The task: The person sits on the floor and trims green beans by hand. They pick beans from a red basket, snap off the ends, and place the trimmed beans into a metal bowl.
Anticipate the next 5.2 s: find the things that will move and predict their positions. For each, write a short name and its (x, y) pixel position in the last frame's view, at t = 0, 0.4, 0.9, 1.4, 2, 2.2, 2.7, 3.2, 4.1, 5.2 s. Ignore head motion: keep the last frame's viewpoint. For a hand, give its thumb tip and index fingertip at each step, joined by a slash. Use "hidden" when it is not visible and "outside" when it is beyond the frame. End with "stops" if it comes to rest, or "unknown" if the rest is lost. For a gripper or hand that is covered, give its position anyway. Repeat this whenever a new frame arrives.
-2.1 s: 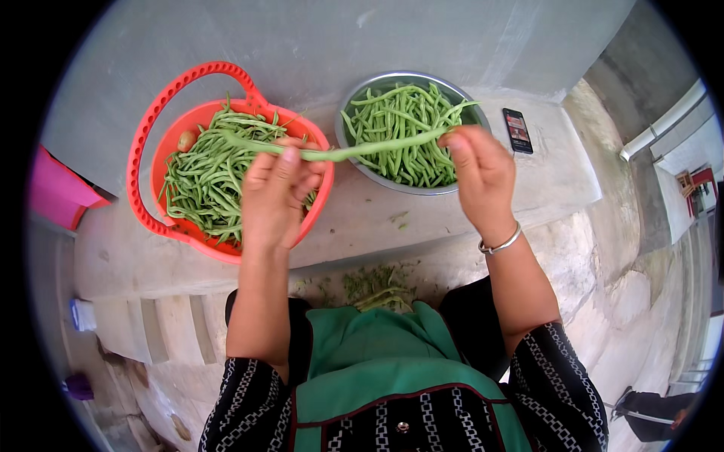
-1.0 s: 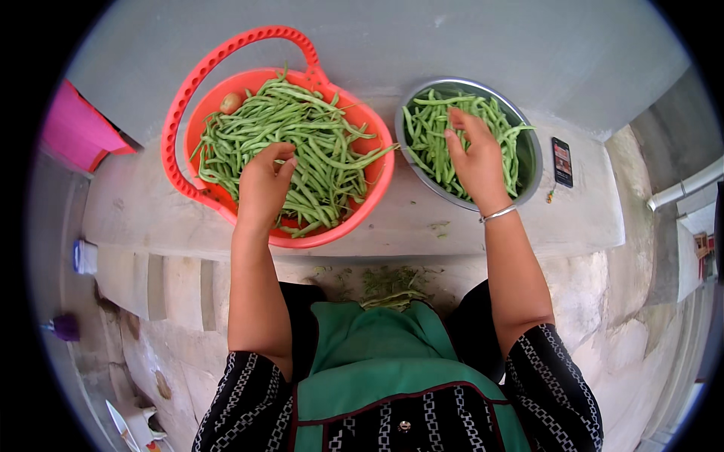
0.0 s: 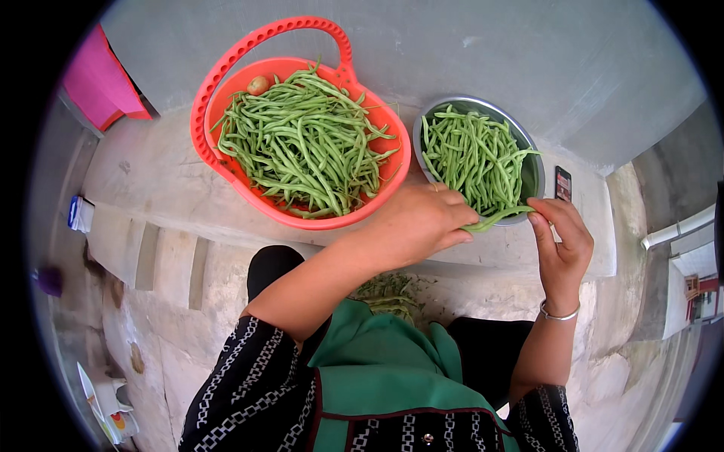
long green bean: (473, 227) (485, 227) (393, 136) (419, 157) (431, 163) (438, 170) (464, 175) hidden hidden hidden
bunch of green beans: hidden hidden hidden hidden hidden hidden hidden (345, 107) (325, 16) (476, 227)
left hand: (466, 238)/(468, 221) (480, 242)/(477, 230) (380, 120)/(394, 120) (412, 145)/(426, 145) (442, 182)/(447, 177) (448, 191)/(445, 191) (431, 180)/(434, 174) (356, 110)/(357, 100) outside (496, 242)/(495, 246)
right hand: (533, 212)/(535, 199) (516, 202)/(505, 193) (513, 180)/(497, 174) (484, 197)/(485, 187) (445, 246)/(439, 234) (450, 260)/(439, 245) (472, 205)/(468, 196) (464, 180)/(464, 167) (433, 182)/(428, 173) (538, 202)/(529, 172)

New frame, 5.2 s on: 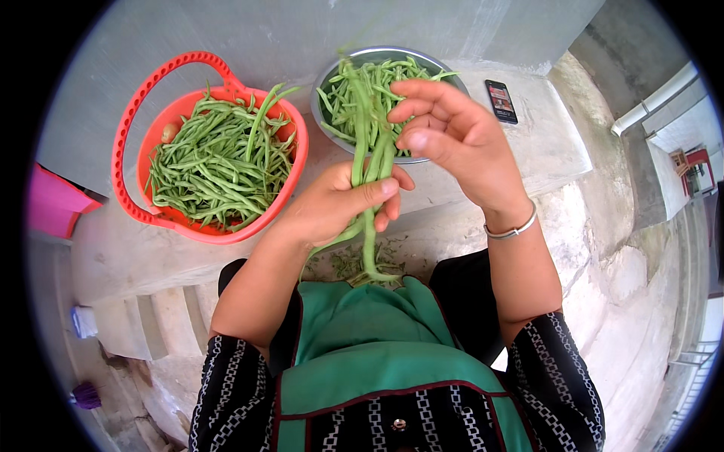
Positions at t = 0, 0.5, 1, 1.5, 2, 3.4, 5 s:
bunch of green beans: (370, 175) (368, 187) (359, 183) (356, 191) (356, 188) (341, 203) (302, 187)
left hand: (395, 181)/(405, 186) (378, 189)/(400, 195) (368, 190)/(373, 188) (357, 201)/(349, 196) (365, 194)/(372, 193) (346, 199)/(363, 214) (292, 182)/(323, 200)
right hand: (410, 121)/(396, 93) (373, 137)/(375, 142) (410, 137)/(408, 126) (406, 158)/(399, 152) (416, 140)/(406, 132) (402, 162)/(396, 151) (384, 179)/(383, 168)

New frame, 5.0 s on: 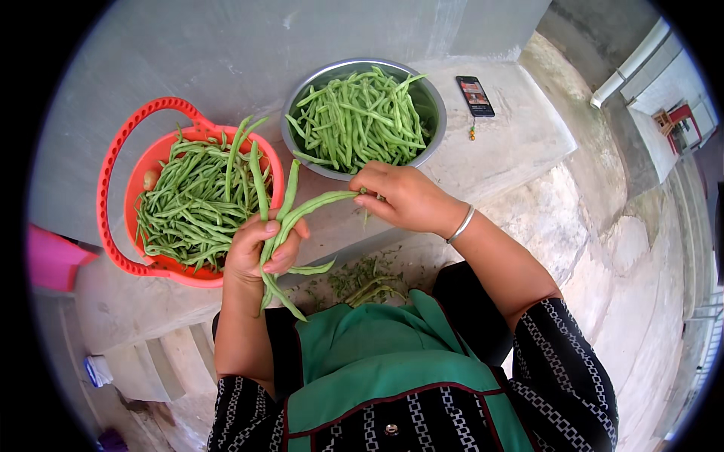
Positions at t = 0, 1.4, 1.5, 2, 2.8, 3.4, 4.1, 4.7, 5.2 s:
bunch of green beans: (281, 224) (240, 189) (246, 188) (267, 192) (256, 195) (255, 184) (225, 167) (241, 168) (298, 169)
left hand: (270, 221)/(303, 233) (192, 173)/(198, 164) (199, 171)/(203, 164) (218, 169)/(225, 160) (216, 165)/(226, 159) (212, 167)/(222, 160) (178, 167)/(179, 153) (199, 159)/(213, 149) (280, 144)/(292, 139)
right hand: (361, 202)/(359, 191) (354, 207)/(345, 198) (330, 206)/(324, 193) (327, 205)/(331, 194) (340, 221)/(334, 212) (349, 178)/(359, 173) (322, 211)/(309, 189) (326, 185)/(326, 181) (326, 202)/(323, 172)

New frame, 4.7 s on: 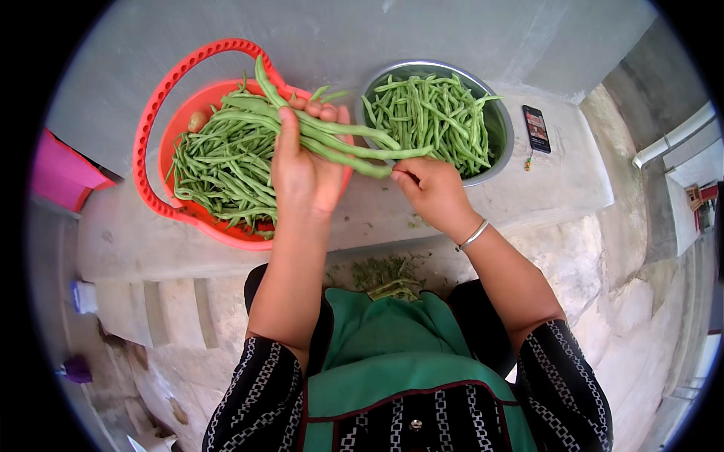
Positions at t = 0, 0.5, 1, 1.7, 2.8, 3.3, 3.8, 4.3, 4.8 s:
bunch of green beans: (320, 134) (382, 154) (477, 87) hidden hidden hidden hidden hidden hidden
pair of green beans: (317, 97) (317, 97) (317, 97) (297, 123) (447, 191) (388, 189) (430, 212) (395, 207) (421, 208)
left hand: (280, 111)/(300, 106) (370, 123)/(383, 122) (394, 139)/(393, 120) (297, 132)/(295, 121) (435, 213)/(441, 211) (375, 196)/(374, 193) (424, 228)/(431, 228) (385, 218)/(382, 212) (415, 214)/(423, 210)
right hand: (397, 177)/(397, 173) (403, 194)/(405, 164) (463, 109)/(460, 100) (423, 154)/(420, 135) (433, 198)/(432, 196) (452, 185)/(451, 176) (437, 182)/(429, 181) (455, 177)/(449, 159) (430, 176)/(421, 173)

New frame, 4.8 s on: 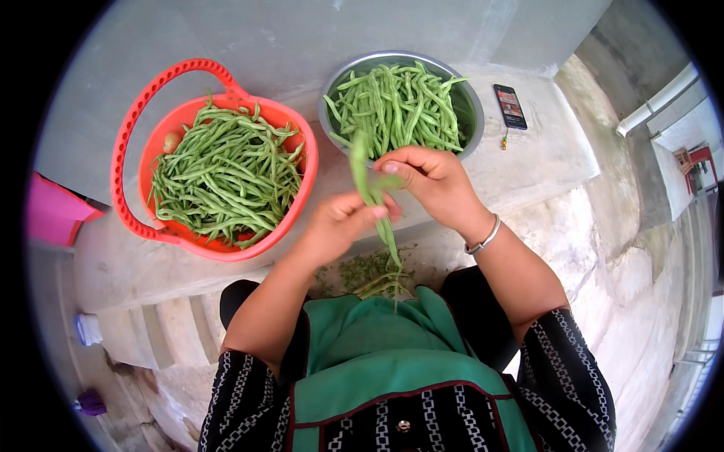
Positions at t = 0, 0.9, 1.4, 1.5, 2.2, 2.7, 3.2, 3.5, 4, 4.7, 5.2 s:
pair of green beans: (374, 200) (292, 155) (306, 160) (316, 170) (304, 170) (323, 168) (344, 89) hidden hidden hidden hidden
left hand: (381, 206)/(390, 201) (303, 153)/(313, 142) (316, 158)/(321, 148) (328, 166)/(331, 153) (328, 163)/(328, 150) (324, 163)/(332, 155) (351, 81)/(355, 86) (358, 125)/(355, 122) (191, 167)/(195, 153) (165, 184)/(168, 171) (208, 155)/(227, 143)
right hand: (390, 166)/(382, 165) (380, 192)/(383, 191) (404, 134)/(397, 141) (407, 136)/(399, 140) (377, 180)/(381, 177) (363, 181)/(366, 184) (388, 185)/(395, 185) (370, 179)/(379, 182) (245, 166)/(246, 161) (195, 162)/(194, 153) (221, 125)/(220, 124)

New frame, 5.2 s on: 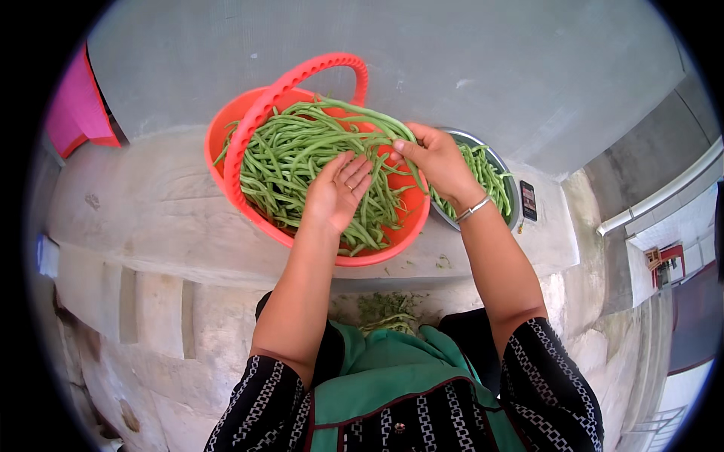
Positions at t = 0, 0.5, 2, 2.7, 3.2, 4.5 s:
bunch of slender green beans: (387, 125) (441, 107) (461, 233) (465, 256) (462, 260) (453, 268)
left hand: (341, 155)/(352, 153) (343, 149)/(320, 131) (471, 218)/(472, 224) (475, 251)/(469, 261) (474, 252)/(470, 266) (459, 266)/(450, 276)
right hand: (393, 142)/(384, 138) (441, 116)/(427, 117) (492, 220)/(482, 215) (498, 225)/(490, 222) (492, 229)/(493, 225) (486, 237)/(478, 236)

